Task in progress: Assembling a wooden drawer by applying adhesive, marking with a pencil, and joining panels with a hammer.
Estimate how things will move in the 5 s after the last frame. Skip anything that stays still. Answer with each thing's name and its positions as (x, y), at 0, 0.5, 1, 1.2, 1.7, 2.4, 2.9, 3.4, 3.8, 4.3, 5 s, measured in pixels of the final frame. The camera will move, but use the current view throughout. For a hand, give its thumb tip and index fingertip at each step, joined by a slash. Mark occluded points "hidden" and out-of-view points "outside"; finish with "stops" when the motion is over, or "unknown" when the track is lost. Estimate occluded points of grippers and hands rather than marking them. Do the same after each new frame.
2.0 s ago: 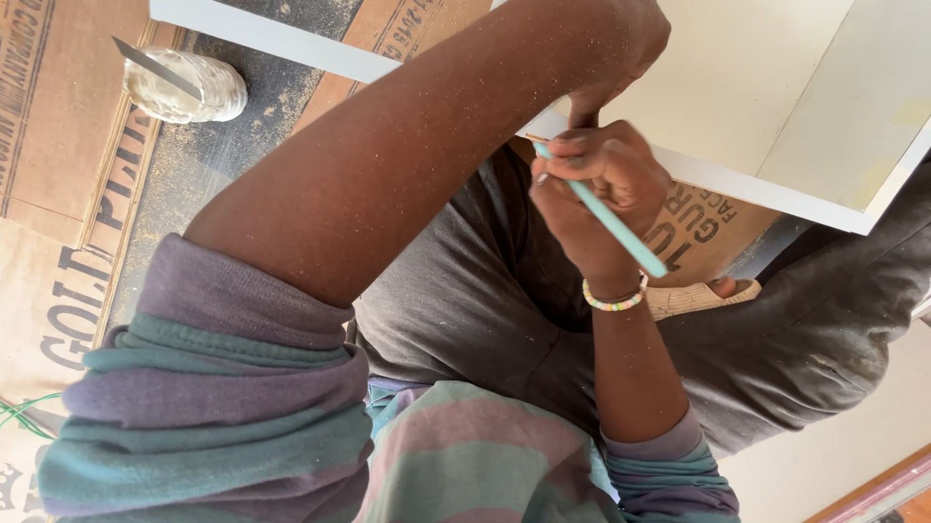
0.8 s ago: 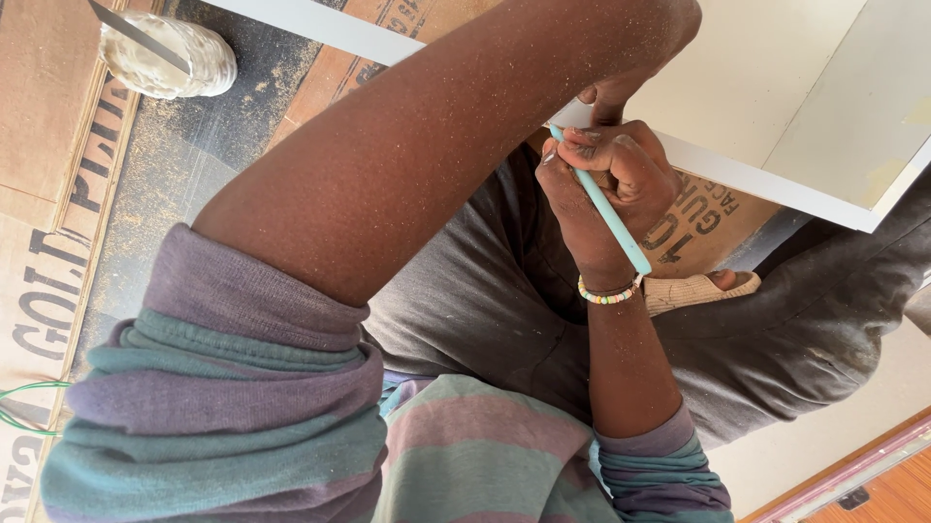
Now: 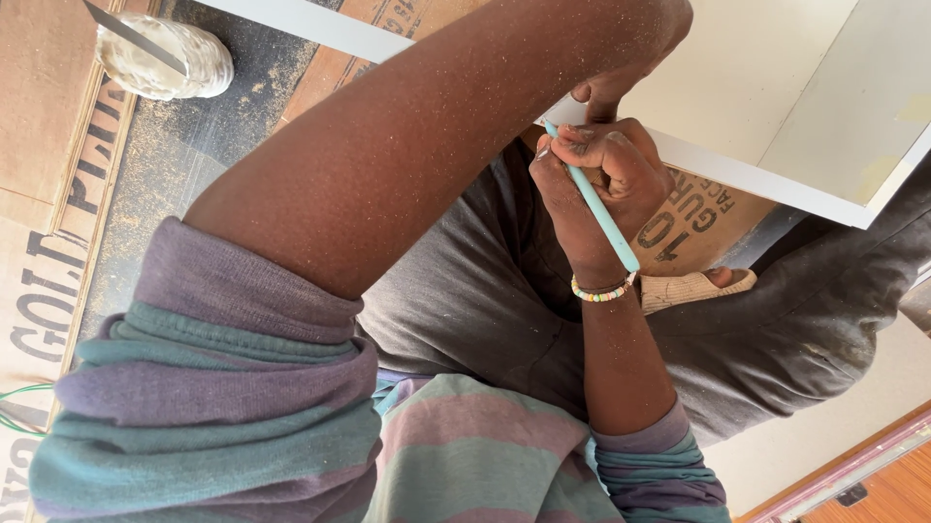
light blue pencil: (592, 198) (588, 199) (666, 212) (726, 172) (717, 186) (671, 179) (633, 180) (627, 177) (628, 183) (794, 272) (878, 303)
long white edge banding strip: (400, 49) (393, 54) (385, 59) (385, 69) (501, 122) (519, 131) (539, 132) (530, 129) (534, 134) (611, 158) (665, 179)
right hand: (540, 140)/(566, 156) (538, 141)/(560, 156) (610, 145)/(629, 156) (666, 103)/(693, 113) (655, 129)/(678, 135) (597, 137)/(623, 144) (560, 136)/(590, 151) (555, 132)/(582, 148) (556, 136)/(585, 150) (752, 230)/(810, 194) (860, 273)/(894, 261)

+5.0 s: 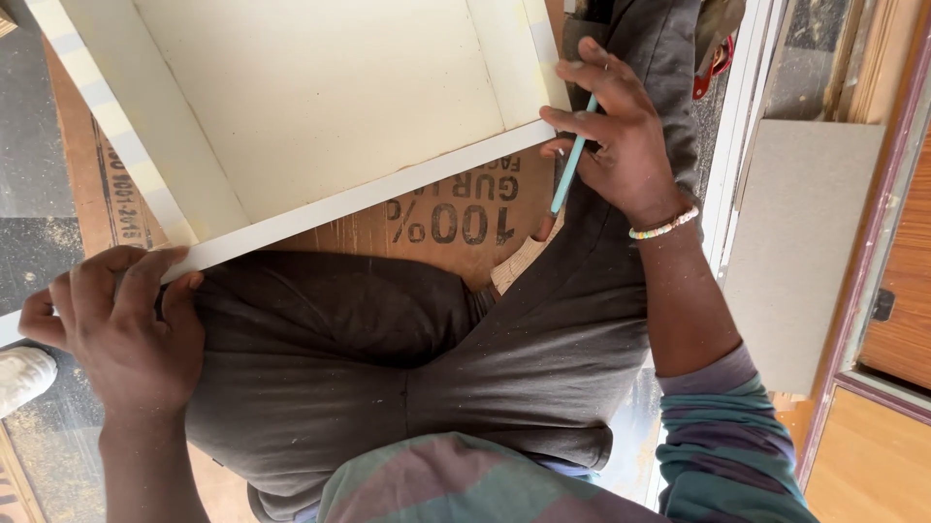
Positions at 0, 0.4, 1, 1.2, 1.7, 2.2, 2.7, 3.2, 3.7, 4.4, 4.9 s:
light blue pencil: (573, 157) (571, 143) (563, 151) (567, 148) (638, 151) (592, 156) (667, 155) (237, 202) (246, 235) stops
long white edge banding strip: (291, 222) (287, 223) (263, 233) (254, 239) (263, 229) (232, 237) (198, 233) (257, 212) hidden hidden (272, 222)
left hand: (181, 291)/(166, 277) (178, 290)/(163, 275) (194, 273)/(183, 266) (381, 268)/(377, 213) (532, 206)/(517, 146) (538, 216)/(539, 139) (532, 206)/(524, 122) (544, 161)/(541, 119) unknown
right hand: (546, 143)/(542, 122) (559, 133)/(544, 128) (558, 139)/(553, 133) (568, 138)/(557, 132) (593, 136)/(600, 109) (589, 144)/(562, 104) (666, 103)/(628, 102) (185, 242)/(182, 236) (192, 240)/(198, 238) stops

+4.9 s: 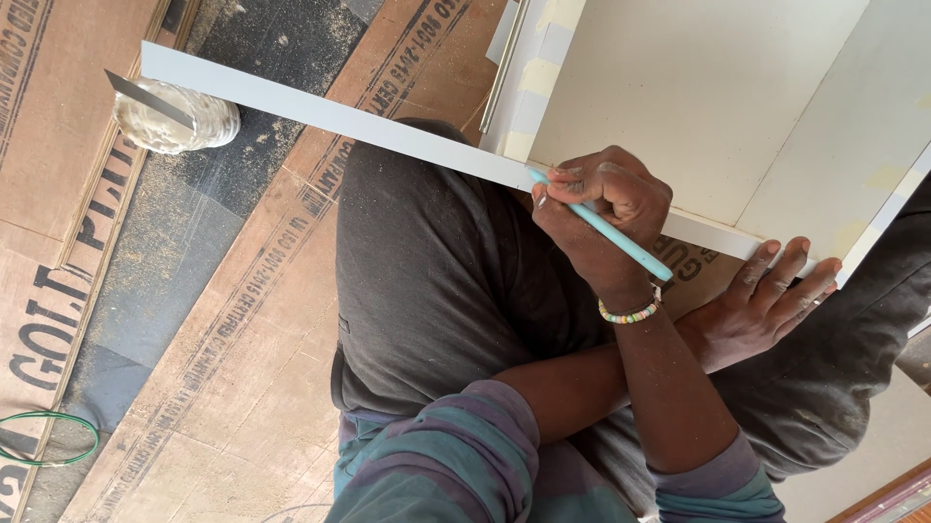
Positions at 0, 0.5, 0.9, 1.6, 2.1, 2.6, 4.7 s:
light blue pencil: (601, 225) (599, 223) (600, 226) (695, 280) (717, 269) (756, 217) hidden
long white edge banding strip: (487, 166) (488, 164) (489, 164) (492, 184) (560, 275) hidden (780, 320)
left hand: (795, 322)/(833, 280) (792, 318)/(834, 278) (796, 318)/(834, 277) (792, 325)/(830, 281) (605, 254)/(557, 182) (623, 245)/(641, 186) (568, 198)/(564, 179)
right hand: (535, 184)/(558, 193) (534, 185)/(557, 194) (533, 192)/(555, 197) (647, 272)/(664, 224) (694, 246)/(696, 223) (743, 214)/(750, 210) (751, 400)/(762, 401)

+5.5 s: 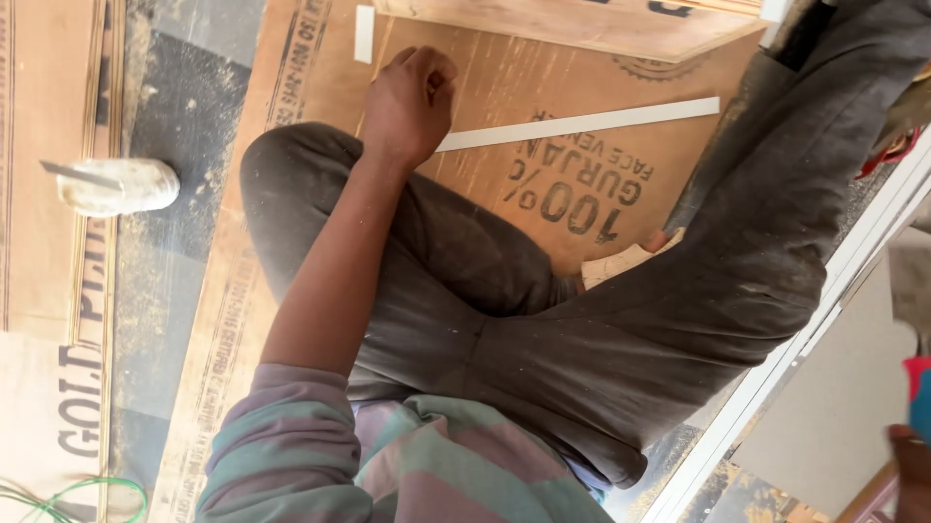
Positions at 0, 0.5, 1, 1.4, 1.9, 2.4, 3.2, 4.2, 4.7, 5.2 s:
chisel with blue and red handle: (918, 395) (577, 195) (480, 162) (416, 128) (429, 134) (427, 136) (442, 148) (439, 145) (439, 131) (442, 133)
hammer with wooden handle: hidden hidden hidden hidden hidden hidden (834, 357) (791, 269) (777, 239) (663, 186)
left hand: (443, 88)/(444, 79) (532, 211)/(558, 125) (547, 163)/(495, 158) (479, 125)/(451, 133) (482, 131)/(451, 135) (484, 136)/(455, 137) (494, 145)/(466, 144) (490, 142)/(465, 143) (495, 137)/(469, 139) (496, 135)/(472, 138)
right hand: (827, 376)/(844, 370) (598, 200)/(618, 160) (886, 314)/(877, 307) (698, 393)/(736, 404) (703, 379)/(687, 358) (704, 379)/(685, 363) (795, 397)/(784, 398) (758, 326)/(720, 316) (733, 315)/(740, 298) (675, 305)/(709, 227)

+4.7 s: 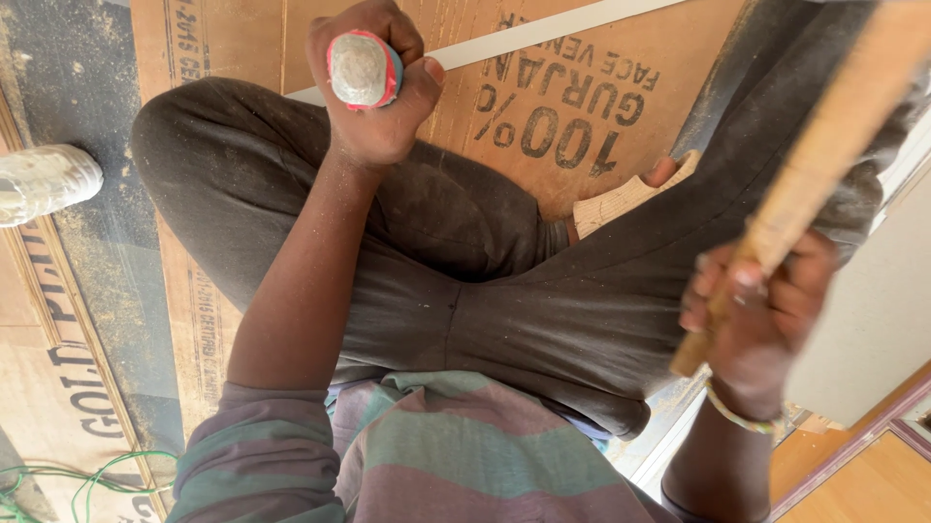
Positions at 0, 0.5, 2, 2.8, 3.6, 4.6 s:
long white edge banding strip: (524, 35) (524, 35) (524, 35) (524, 35) (524, 35) outside
chisel with blue and red handle: (365, 70) (370, 74) (376, 64) (384, 82) (316, 58) (292, 15)
hammer with wooden handle: (815, 160) (649, 123) (460, 183) (487, 126) (538, 238) (524, 227)
left hand: (430, 70)/(397, 80) (430, 68)/(400, 78) (436, 52)/(413, 66) (449, 80)/(393, 16) outside/(282, 16) (316, 3)/(295, 3)
right hand: (753, 265)/(762, 239) (671, 290)/(719, 175) (608, 307)/(609, 276) (620, 261)/(580, 204) (527, 264)/(532, 252) outside

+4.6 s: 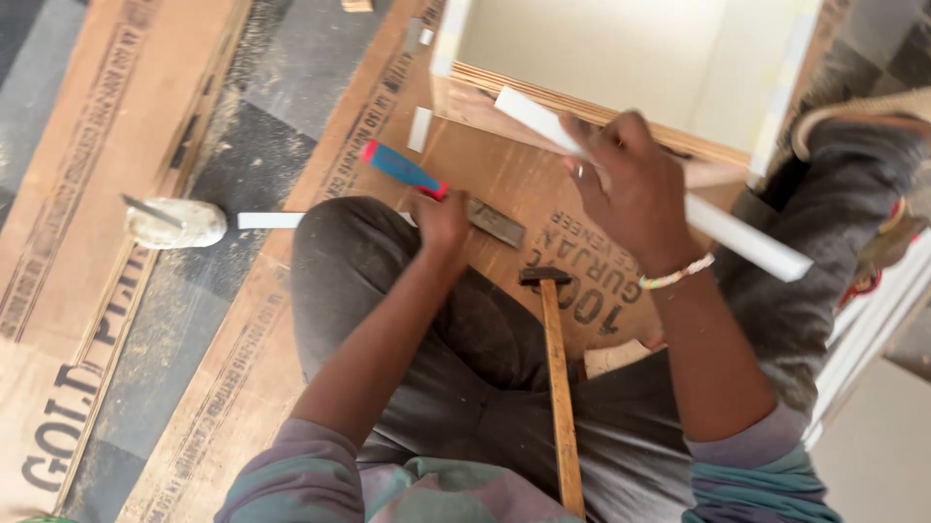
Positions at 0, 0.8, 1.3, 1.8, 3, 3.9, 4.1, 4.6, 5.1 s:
long white edge banding strip: (652, 185) (611, 101) (637, 114) (655, 122) (637, 126) (603, 119) (592, 119) (600, 126) (596, 114)
left hand: (460, 192)/(447, 189) (471, 83)/(470, 44) (474, 93)/(485, 75) (466, 86)/(470, 78) (508, 108)/(519, 60) (600, 147)/(608, 87) (515, 127)/(511, 62) (581, 173)/(588, 102) (443, 101)/(405, 45)
right hand: (574, 162)/(562, 118) (531, 110)/(518, 74) (578, 120)/(557, 87) (734, 171)/(734, 152) (723, 182)/(745, 153) (731, 174)/(737, 165) (730, 177)/(734, 165) (735, 179)/(742, 174) (738, 178)/(745, 169)

